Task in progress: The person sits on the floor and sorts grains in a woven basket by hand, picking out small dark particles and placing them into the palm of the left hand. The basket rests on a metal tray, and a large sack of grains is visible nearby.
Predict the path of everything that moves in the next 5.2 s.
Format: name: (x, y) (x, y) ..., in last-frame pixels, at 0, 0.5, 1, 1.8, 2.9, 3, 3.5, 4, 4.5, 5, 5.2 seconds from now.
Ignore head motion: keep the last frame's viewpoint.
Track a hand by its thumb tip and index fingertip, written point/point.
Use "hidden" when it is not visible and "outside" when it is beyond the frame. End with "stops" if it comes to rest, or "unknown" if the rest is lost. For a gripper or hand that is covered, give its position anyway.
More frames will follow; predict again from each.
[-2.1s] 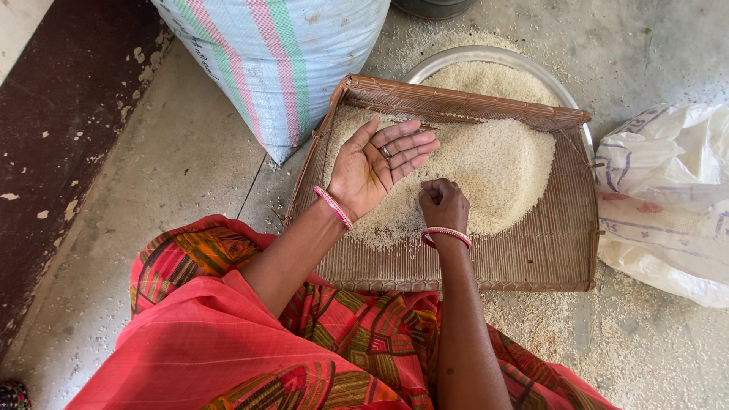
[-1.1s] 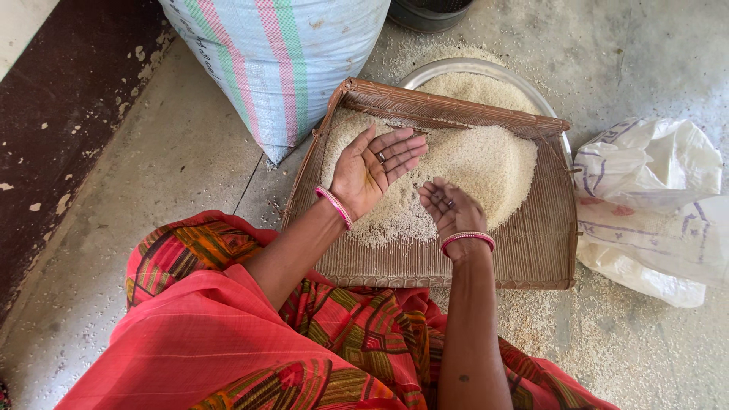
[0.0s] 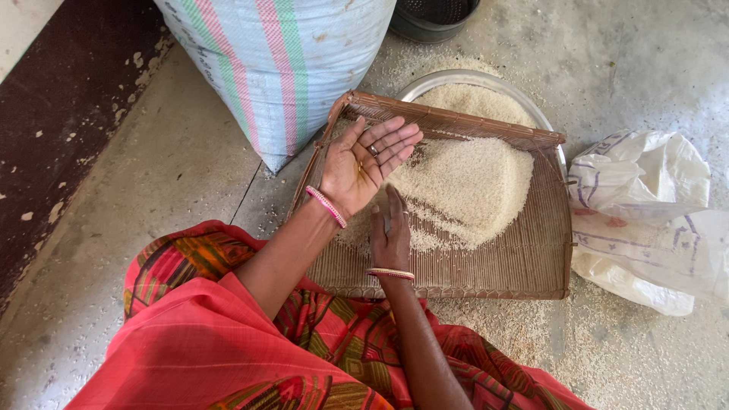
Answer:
bunch of small dark particles and husks: (360, 169) (365, 174) (367, 174) (363, 175) (344, 150) (342, 148) (345, 153) (356, 161) (357, 164) stops
left hand: (358, 117)/(400, 120) (365, 121)/(405, 128) (368, 123)/(410, 131) (364, 125)/(402, 133) (336, 97)/(383, 95) (334, 96)/(381, 94) (336, 101)/(382, 103) (353, 110)/(397, 112) (353, 113)/(397, 117) stops
right hand: (381, 209)/(385, 192) (441, 198)/(443, 190) (440, 198)/(443, 192) (445, 181)/(446, 185) (425, 194)/(418, 174) (431, 207)/(421, 196) (386, 207)/(382, 190) (401, 180)/(402, 177) (419, 193)/(420, 196) (406, 187)/(399, 173) (416, 191)/(403, 178)

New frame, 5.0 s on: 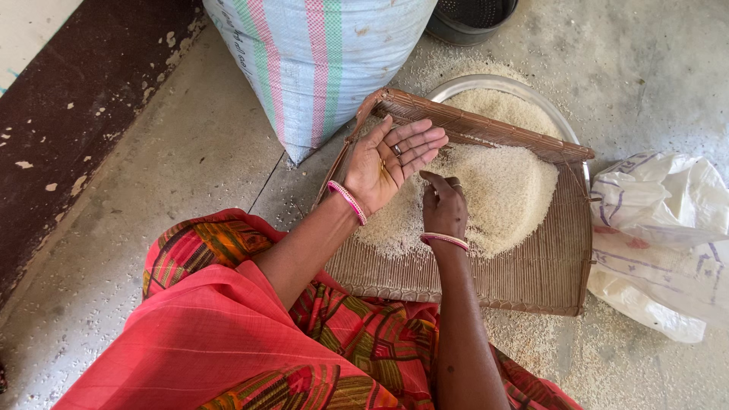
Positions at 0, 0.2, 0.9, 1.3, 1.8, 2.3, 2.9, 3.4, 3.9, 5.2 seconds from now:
bunch of small dark particles and husks: (383, 166) (384, 165) (387, 168) (387, 167) (386, 168) (388, 178) (389, 178) (401, 184) (399, 193) (387, 174)
left hand: (386, 115)/(428, 123) (387, 114)/(429, 123) (390, 115)/(435, 125) (390, 115)/(433, 124) (391, 114)/(433, 124) (394, 131)/(434, 142) (397, 128)/(435, 146) (411, 134)/(447, 155) (409, 150)/(442, 165) (394, 141)/(404, 148)
right hand: (429, 189)/(423, 174) (438, 194)/(426, 180) (444, 197)/(432, 181) (430, 189)/(428, 181) (443, 180)/(443, 189) (464, 178)/(457, 190) (496, 231)/(499, 228) (491, 231)/(495, 229) (466, 189)/(464, 189) (451, 220)/(448, 210)

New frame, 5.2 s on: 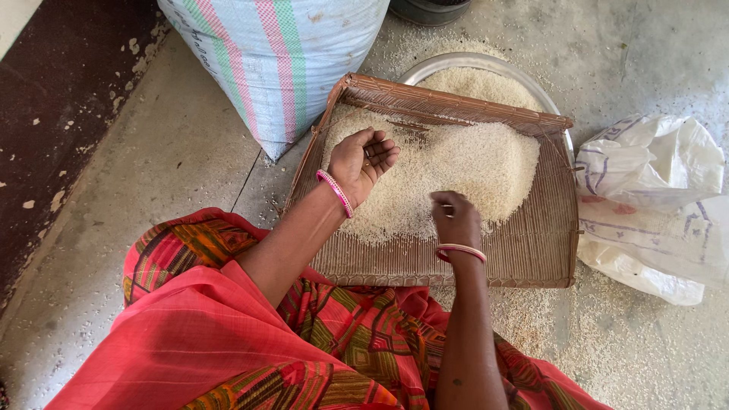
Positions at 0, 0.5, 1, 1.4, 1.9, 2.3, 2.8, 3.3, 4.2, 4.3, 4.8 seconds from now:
bunch of small dark particles and husks: (366, 164) (369, 166) (369, 168) (371, 171) (381, 184) (371, 170) (370, 159) (369, 158) (372, 159) stops
left hand: (370, 131)/(380, 137) (373, 132)/(384, 139) (374, 133)/(386, 142) (376, 138)/(388, 147) (391, 151)/(406, 161) (379, 134)/(395, 144) (376, 124)/(389, 133) (375, 122)/(391, 133) (376, 125)/(391, 135) (376, 126)/(392, 136) (379, 129)/(395, 139)
right hand: (435, 206)/(431, 197) (395, 212)/(397, 204) (404, 212)/(401, 205) (411, 201)/(411, 201) (443, 174)/(441, 175) (454, 210)/(463, 191) (457, 199)/(460, 174) (452, 176)/(452, 143) (395, 195)/(394, 190) (413, 197)/(409, 196) (402, 222)/(405, 216)

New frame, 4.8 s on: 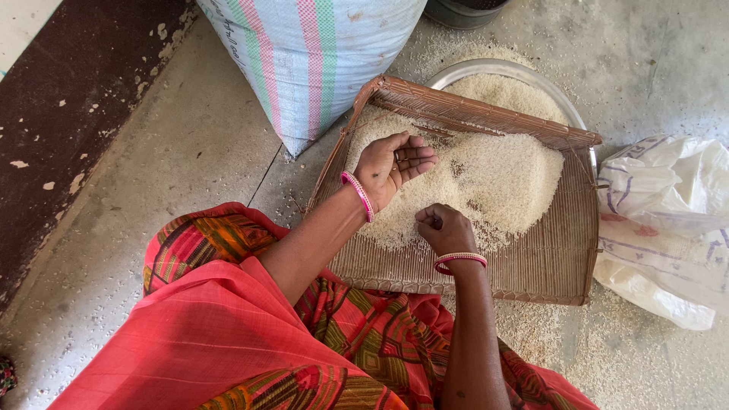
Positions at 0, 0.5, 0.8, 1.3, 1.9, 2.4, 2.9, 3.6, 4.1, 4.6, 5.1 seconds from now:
bunch of small dark particles and husks: (395, 165) (395, 165) (396, 176) (389, 166) (379, 151) (379, 153) (379, 149) (375, 142) (374, 143) (375, 160) (372, 179)
left hand: (403, 132)/(419, 143) (403, 132)/(419, 143) (404, 145)/(421, 156) (401, 135)/(418, 143) (388, 114)/(404, 125) (390, 114)/(406, 124) (388, 112)/(404, 122) (382, 105)/(400, 114) (384, 105)/(402, 114) (382, 123)/(398, 135) (379, 147)/(395, 154)
right hand: (418, 227)/(421, 221) (421, 222)/(424, 219) (444, 205)/(443, 207) (483, 180)/(477, 173) (457, 183)/(451, 161) (438, 186)/(425, 169) (443, 228)/(448, 199) (444, 197)/(453, 177) (439, 190)/(429, 172) (418, 204)/(414, 195) (411, 201)/(403, 196)

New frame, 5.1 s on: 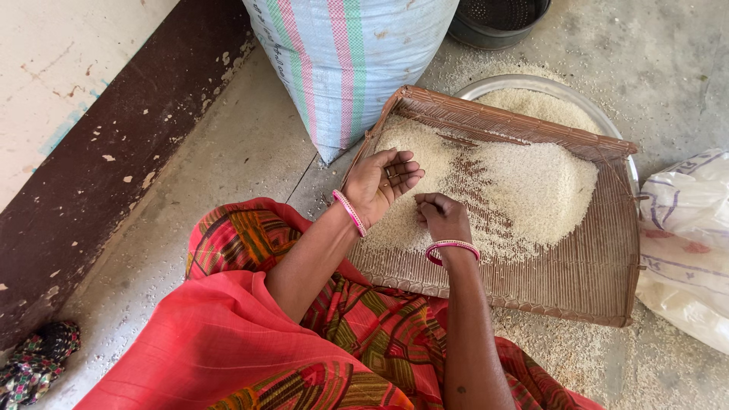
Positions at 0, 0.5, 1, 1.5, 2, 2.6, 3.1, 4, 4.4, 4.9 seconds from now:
bunch of small dark particles and husks: (384, 181) (379, 185) (381, 181) (381, 181) (381, 181) (381, 179) (386, 185) (361, 157) (394, 185) (392, 187)
left hand: (391, 150)/(406, 158) (385, 153)/(400, 161) (387, 148)/(403, 157) (388, 150)/(404, 158) (387, 148)/(403, 157) (386, 147)/(402, 156) (393, 155)/(412, 164) (367, 120)/(386, 126) (406, 154)/(422, 165) (406, 155)/(421, 167)
right hand: (423, 205)/(416, 199) (421, 202)/(410, 199) (410, 203)/(406, 202) (426, 196)/(422, 197) (426, 194)/(422, 193) (436, 195)/(436, 196) (443, 183)/(440, 183) (419, 207)/(414, 202) (509, 204)/(513, 192) (518, 204)/(515, 185)

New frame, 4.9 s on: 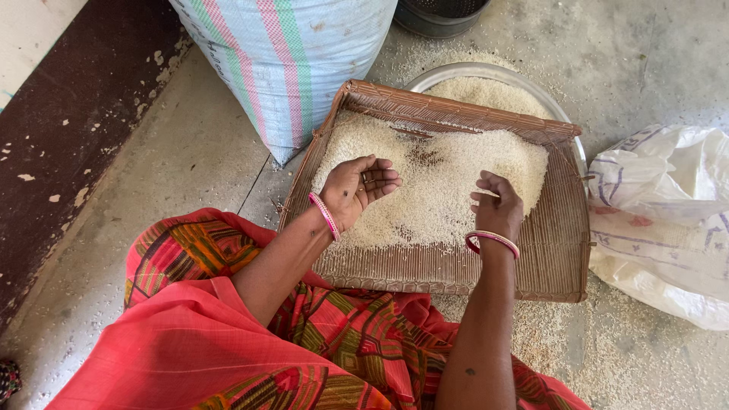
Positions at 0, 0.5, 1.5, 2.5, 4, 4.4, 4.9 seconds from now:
bunch of small dark particles and husks: (359, 188) (363, 193) (364, 196) (367, 199) stops
left hand: (371, 154)/(387, 165) (373, 160)/(389, 171) (376, 165)/(392, 174) (378, 168)/(395, 179) stops
right hand: (484, 195)/(481, 176) (427, 204)/(427, 197) (434, 216)/(432, 208) (437, 199)/(436, 196) (432, 223)/(433, 216) (441, 227)/(437, 216) (439, 224)/(434, 217)

